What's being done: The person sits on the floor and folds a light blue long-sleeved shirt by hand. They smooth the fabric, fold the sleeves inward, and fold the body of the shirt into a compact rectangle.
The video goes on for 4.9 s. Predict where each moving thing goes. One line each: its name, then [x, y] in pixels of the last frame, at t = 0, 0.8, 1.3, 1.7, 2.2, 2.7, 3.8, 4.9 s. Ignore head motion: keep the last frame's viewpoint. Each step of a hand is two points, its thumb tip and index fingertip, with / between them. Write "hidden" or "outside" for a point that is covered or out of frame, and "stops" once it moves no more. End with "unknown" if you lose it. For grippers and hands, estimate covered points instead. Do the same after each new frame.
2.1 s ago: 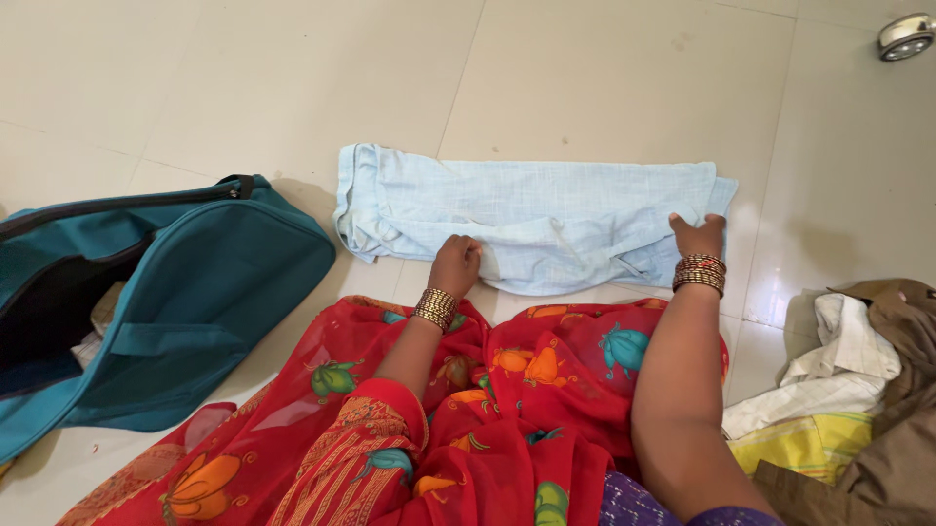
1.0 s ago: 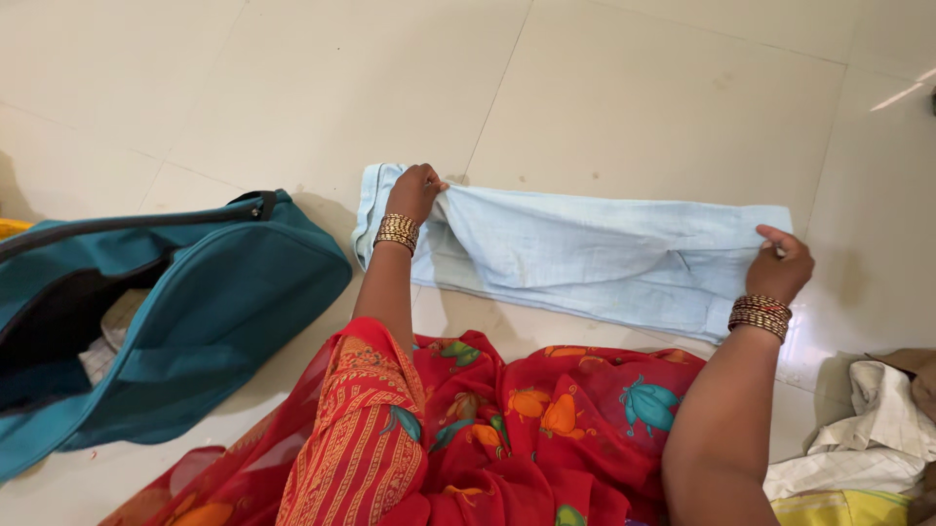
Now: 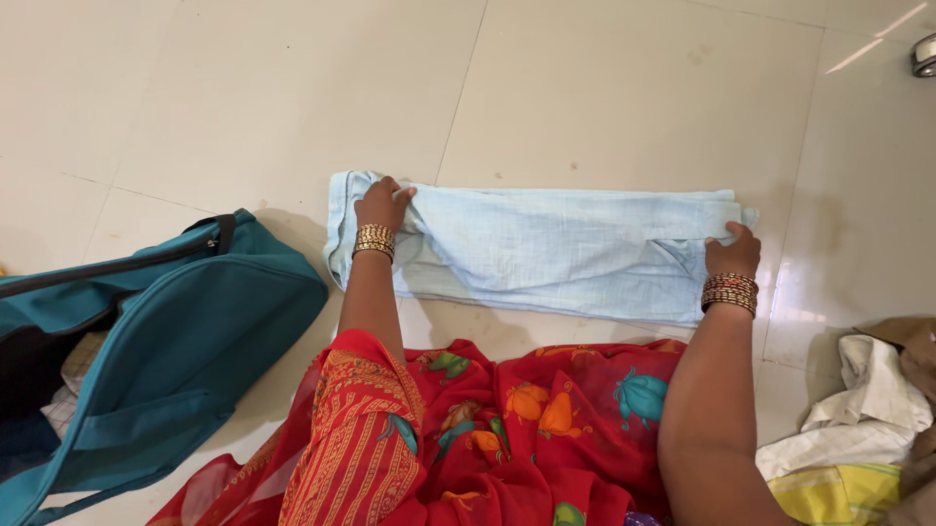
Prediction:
left hand: [413, 190]/[397, 194] [495, 279]/[503, 267] [487, 277]/[481, 267] [492, 236]/[476, 208] [488, 238]/[462, 199] [486, 244]/[463, 207] [484, 248]/[460, 211] [427, 223]/[401, 190]
right hand: [710, 239]/[731, 226] [724, 223]/[739, 211] [709, 239]/[734, 223] [596, 238]/[606, 211] [624, 226]/[658, 203] [598, 225]/[629, 196] [654, 224]/[688, 203] [650, 224]/[687, 202]

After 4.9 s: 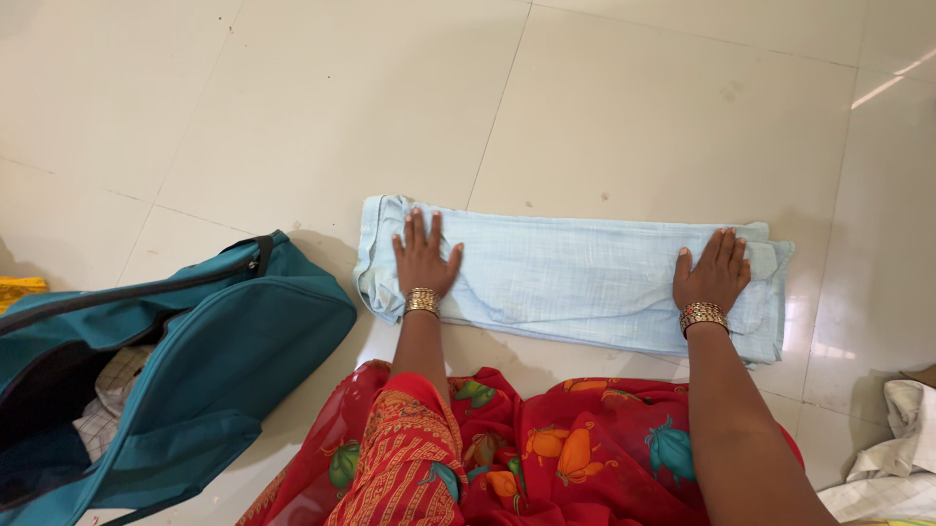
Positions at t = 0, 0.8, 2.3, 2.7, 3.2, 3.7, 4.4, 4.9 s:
light blue long-sleeved shirt: [570, 281] [571, 280] [539, 245] [532, 245] [543, 247] stops
left hand: [459, 246]/[434, 212] [439, 246]/[408, 213] [531, 315]/[513, 263] [537, 324]/[504, 263] [550, 350]/[518, 283] [574, 379]/[573, 377] [585, 380]/[570, 387] [566, 415]/[563, 404]
right hand: [686, 251]/[724, 230] [683, 253]/[724, 231] [646, 303]/[641, 296] [656, 314]/[650, 307] [837, 406]/[836, 390] outside/[661, 524] outside outside

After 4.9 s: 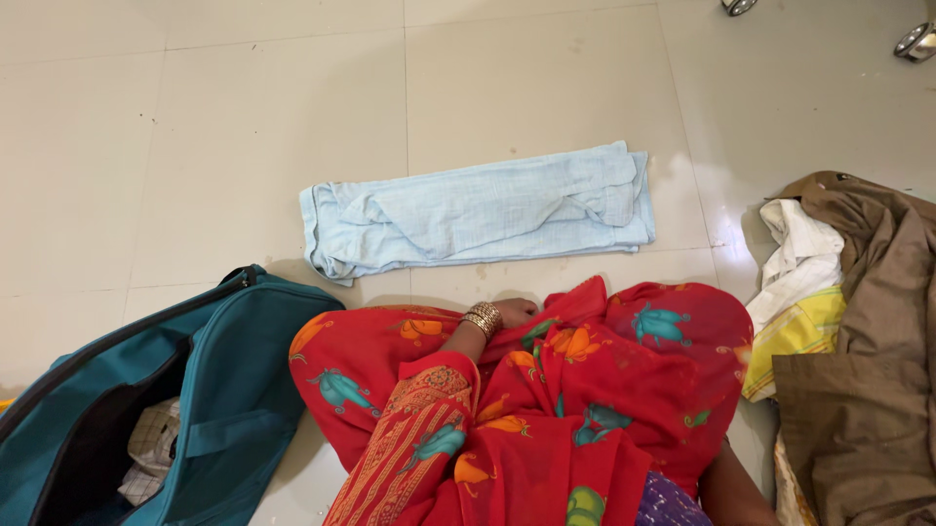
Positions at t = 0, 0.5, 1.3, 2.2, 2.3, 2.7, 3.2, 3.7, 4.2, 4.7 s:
light blue long-sleeved shirt: [477, 210] [477, 210] [479, 218] [482, 231] [483, 233] [481, 232] [487, 238] stops
left hand: [543, 325]/[539, 323] [438, 276]/[425, 267] [450, 273]/[450, 248] [435, 270]/[422, 225] [435, 271]/[422, 225] [436, 270]/[423, 225] [436, 272]/[424, 227] [439, 266]/[424, 227] [479, 217]/[465, 192] [392, 208]/[375, 186]
right hand: [670, 380]/[659, 379] [780, 279]/[769, 276] [463, 245]/[469, 214] [587, 204]/[612, 183] [594, 206]/[618, 186] [498, 205]/[508, 177] [535, 193]/[547, 166] [564, 191]/[580, 169] stops

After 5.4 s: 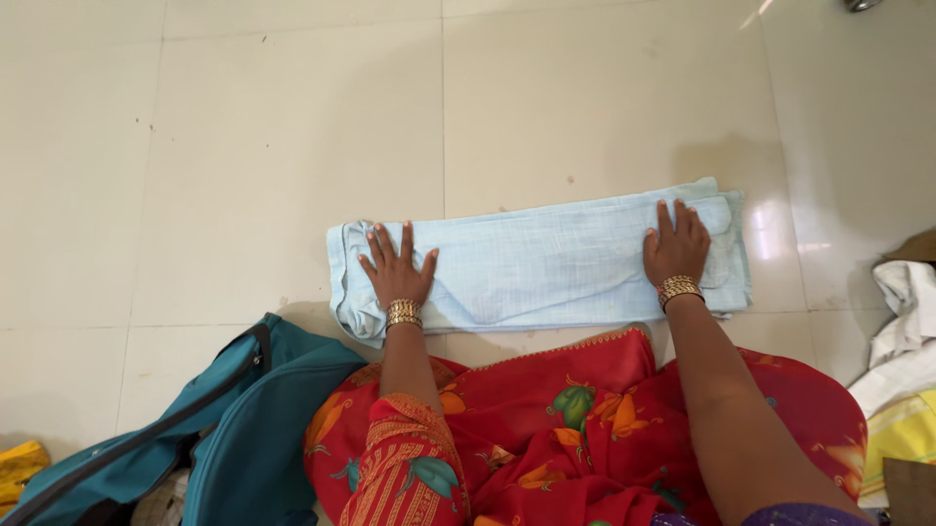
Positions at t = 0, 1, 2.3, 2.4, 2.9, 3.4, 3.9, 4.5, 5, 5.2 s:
light blue long-sleeved shirt: [538, 266] [519, 264] [524, 262] [517, 264] [496, 262] [503, 258] [498, 264] stops
left hand: [436, 251]/[406, 223] [422, 287]/[395, 254] [443, 303]/[435, 258] [442, 302]/[434, 259] [443, 301]/[436, 260] [473, 351]/[468, 326] [462, 303]/[458, 293] [456, 294]/[452, 293] stops
right hand: [649, 233]/[661, 204] [678, 247]/[729, 239] [682, 242]/[710, 214] [638, 246]/[658, 215] [536, 294]/[542, 263] [603, 247]/[601, 243] [592, 247]/[594, 243] [592, 244]/[598, 243] [589, 241]/[598, 239] [611, 228]/[614, 229]

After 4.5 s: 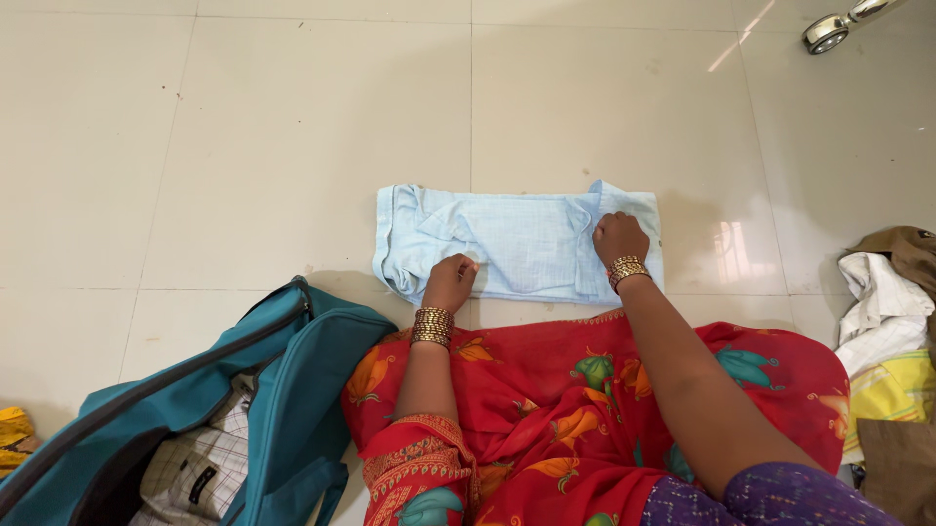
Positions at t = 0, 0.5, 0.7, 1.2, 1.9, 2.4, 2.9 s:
left hand: [476, 266]/[471, 267] [475, 265]/[469, 267] [473, 264]/[467, 267] [474, 265]/[468, 265] [572, 266]/[569, 258] [606, 238]/[585, 204] [604, 243]/[583, 209]
right hand: [597, 230]/[601, 230] [593, 229]/[601, 227] [616, 214]/[617, 217] [596, 258]/[588, 248] [626, 265]/[631, 242] [603, 282]/[619, 238] [605, 276]/[616, 241]

